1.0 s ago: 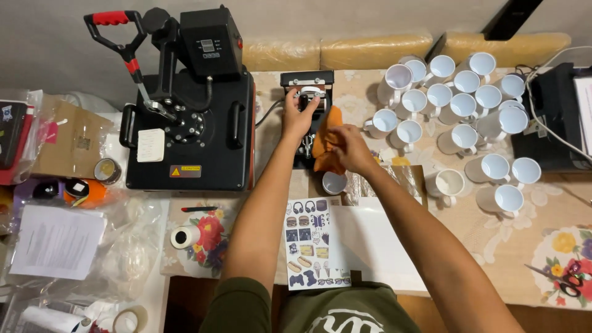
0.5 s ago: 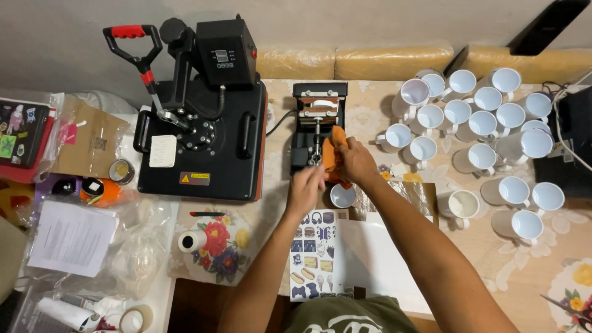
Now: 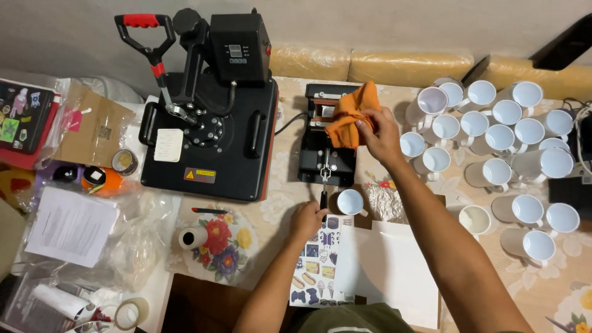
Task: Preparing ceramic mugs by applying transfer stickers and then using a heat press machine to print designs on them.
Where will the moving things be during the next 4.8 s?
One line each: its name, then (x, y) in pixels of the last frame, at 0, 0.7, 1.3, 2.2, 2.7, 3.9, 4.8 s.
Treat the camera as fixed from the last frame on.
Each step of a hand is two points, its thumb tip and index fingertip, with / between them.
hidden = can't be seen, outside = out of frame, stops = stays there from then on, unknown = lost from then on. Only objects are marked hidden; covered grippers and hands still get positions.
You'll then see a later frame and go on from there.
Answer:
orange cloth: (352, 116) (333, 111) (386, 159) (402, 210) (419, 213) (444, 199) (471, 173)
white ceramic mug: hidden hidden (374, 142) (389, 197) (412, 196) (427, 179) (443, 158)
brown heat-resistant sheet: hidden hidden (368, 129) (372, 200) (381, 211) (394, 215) (403, 212)
white mug wrapping paper: hidden hidden hidden (371, 208) (383, 182) (392, 227) (375, 228)
left hand: (327, 211)/(319, 215) (324, 242)/(319, 241) (334, 211)/(331, 209) (363, 184)/(360, 188) (370, 195)/(369, 190) (403, 204)/(390, 192) (397, 190)/(400, 178)
right hand: (358, 121)/(360, 112) (337, 112)/(339, 103) (399, 163)/(402, 150) (410, 220)/(413, 207) (423, 221)/(431, 207) (433, 203)/(437, 192) (459, 174)/(454, 169)

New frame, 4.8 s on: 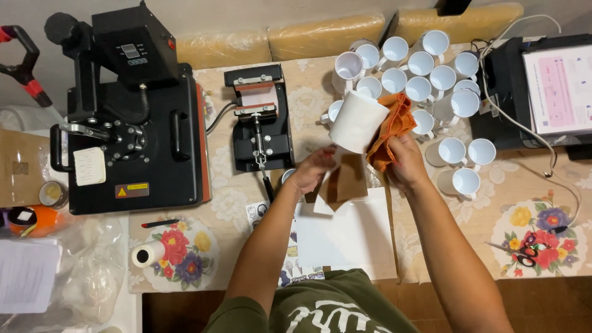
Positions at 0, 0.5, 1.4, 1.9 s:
orange cloth: (392, 130) (416, 150) (347, 174) (341, 175)
white ceramic mug: (358, 122) (387, 136) (330, 171) (324, 175)
brown heat-resistant sheet: (346, 180) (358, 261) stops
white mug wrapping paper: (325, 202) (353, 208) (338, 224) (337, 225)
left hand: (337, 161)/(339, 149) (341, 196)/(341, 183) (350, 251)/(346, 215) (343, 246)/(343, 215)
right hand: (382, 133)/(377, 129) (406, 156)/(400, 149) (349, 178)/(350, 167) (346, 180)/(347, 171)

